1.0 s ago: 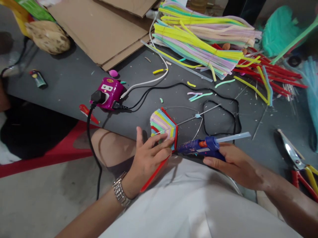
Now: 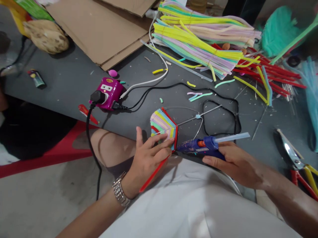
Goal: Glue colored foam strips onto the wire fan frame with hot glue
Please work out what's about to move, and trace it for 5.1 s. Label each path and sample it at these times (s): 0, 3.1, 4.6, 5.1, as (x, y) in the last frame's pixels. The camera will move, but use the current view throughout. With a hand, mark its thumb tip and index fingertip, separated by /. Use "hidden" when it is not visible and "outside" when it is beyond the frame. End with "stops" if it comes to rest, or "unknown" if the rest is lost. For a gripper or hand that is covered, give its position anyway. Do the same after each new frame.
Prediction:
blue hot glue gun: (204, 147) outside stops
red fuzzy strip: (154, 175) (177, 127) (183, 125) (163, 136)
small wooden stick: hidden (283, 140) hidden (176, 98)
left hand: (166, 152)/(172, 154) (174, 145)/(173, 145) (172, 143)/(175, 145) (163, 134)/(169, 132)
right hand: (203, 157)/(200, 158) (275, 147)/(270, 145) unknown

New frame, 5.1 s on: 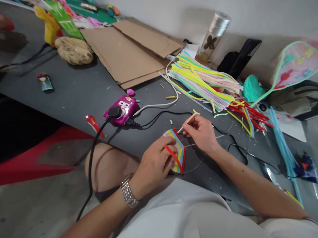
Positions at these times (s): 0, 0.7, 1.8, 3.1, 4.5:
small wooden stick: (187, 123) (188, 122) (184, 119) (185, 111) (177, 115)
left hand: (173, 154)/(179, 153) (176, 155)/(183, 146) stops
right hand: (181, 126)/(185, 127) (182, 124)/(184, 126) (179, 121)/(182, 124) (183, 113)/(184, 107) (172, 119)/(176, 122)

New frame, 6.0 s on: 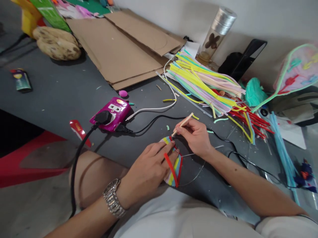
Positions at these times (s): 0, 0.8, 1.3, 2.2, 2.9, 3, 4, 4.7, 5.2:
red fuzzy strip: (171, 169) (168, 166) (171, 166) (176, 166) (185, 166) (185, 164) (188, 163) stops
small wooden stick: (182, 124) (199, 142) (198, 159) (193, 160) (195, 156) (195, 156) (196, 191) (195, 200) (197, 197)
right hand: (175, 128)/(177, 131) (191, 143)/(191, 148) (192, 158)/(190, 162) (189, 158)/(186, 164) (189, 157)/(189, 163) (189, 156)/(189, 162) (189, 190)/(186, 196) (189, 196)/(185, 202) (190, 196)/(187, 200)

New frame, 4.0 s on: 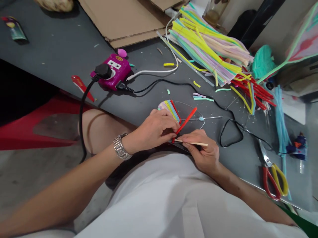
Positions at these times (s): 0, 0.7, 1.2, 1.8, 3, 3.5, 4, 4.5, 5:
small wooden stick: (192, 143) (190, 149) (192, 146) (192, 151) (193, 147) (189, 148) (213, 152) (198, 152) (195, 150)
left hand: (176, 134)/(175, 136) (175, 133)/(175, 136) (175, 133)/(174, 136) (175, 133)/(175, 136) (175, 133)/(174, 136) (175, 133)/(174, 137) (176, 133)/(176, 135) (169, 144)/(171, 145) (170, 144)/(172, 144)
right hand: (185, 143)/(182, 145) (185, 147)/(180, 149) (186, 147)/(183, 146) (186, 151)/(180, 150) (189, 148)/(183, 148) (184, 148)/(178, 149) (209, 151)/(203, 149) (194, 151)/(187, 148) (190, 149)/(183, 145)

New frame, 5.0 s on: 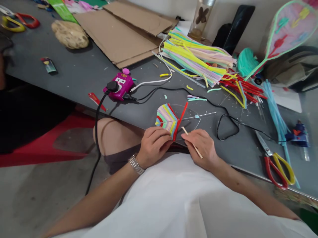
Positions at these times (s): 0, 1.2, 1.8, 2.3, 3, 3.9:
wire fan frame with colored stripes: (175, 121) (175, 117) (172, 117) (173, 108) (173, 123) (173, 115)
red fuzzy strip: (181, 120) (172, 107) (172, 109) (178, 96) (181, 123) (180, 111)
small wooden stick: (192, 142) (188, 88) (188, 89) (205, 116) (193, 140) (189, 128)
left hand: (171, 140)/(172, 140) (163, 102)/(161, 99) (161, 97)/(159, 100) (161, 115)/(162, 114) (169, 142)/(170, 141) (171, 136)/(178, 134)
right hand: (189, 142)/(181, 139) (177, 93)/(176, 90) (178, 94)/(176, 90) (190, 115)/(185, 120) (195, 142)/(186, 134) (184, 128)/(180, 131)

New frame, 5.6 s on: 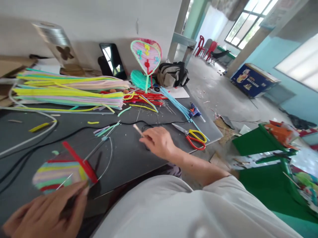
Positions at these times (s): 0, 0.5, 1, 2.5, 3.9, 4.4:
wire fan frame with colored stripes: hidden hidden (92, 161) (92, 164) (83, 170) (83, 170)
red fuzzy strip: hidden hidden (82, 161) (82, 169) hidden (26, 168)
small wooden stick: (139, 131) (166, 132) stops
red and yellow scissors: (189, 134) (189, 134) (196, 138) (134, 167) (194, 126) (195, 136)
right hand: (137, 142)/(142, 142) (199, 142)/(194, 135) (196, 150)/(194, 146) (140, 169)/(150, 162) (198, 133)/(203, 135) (202, 142)/(204, 142)

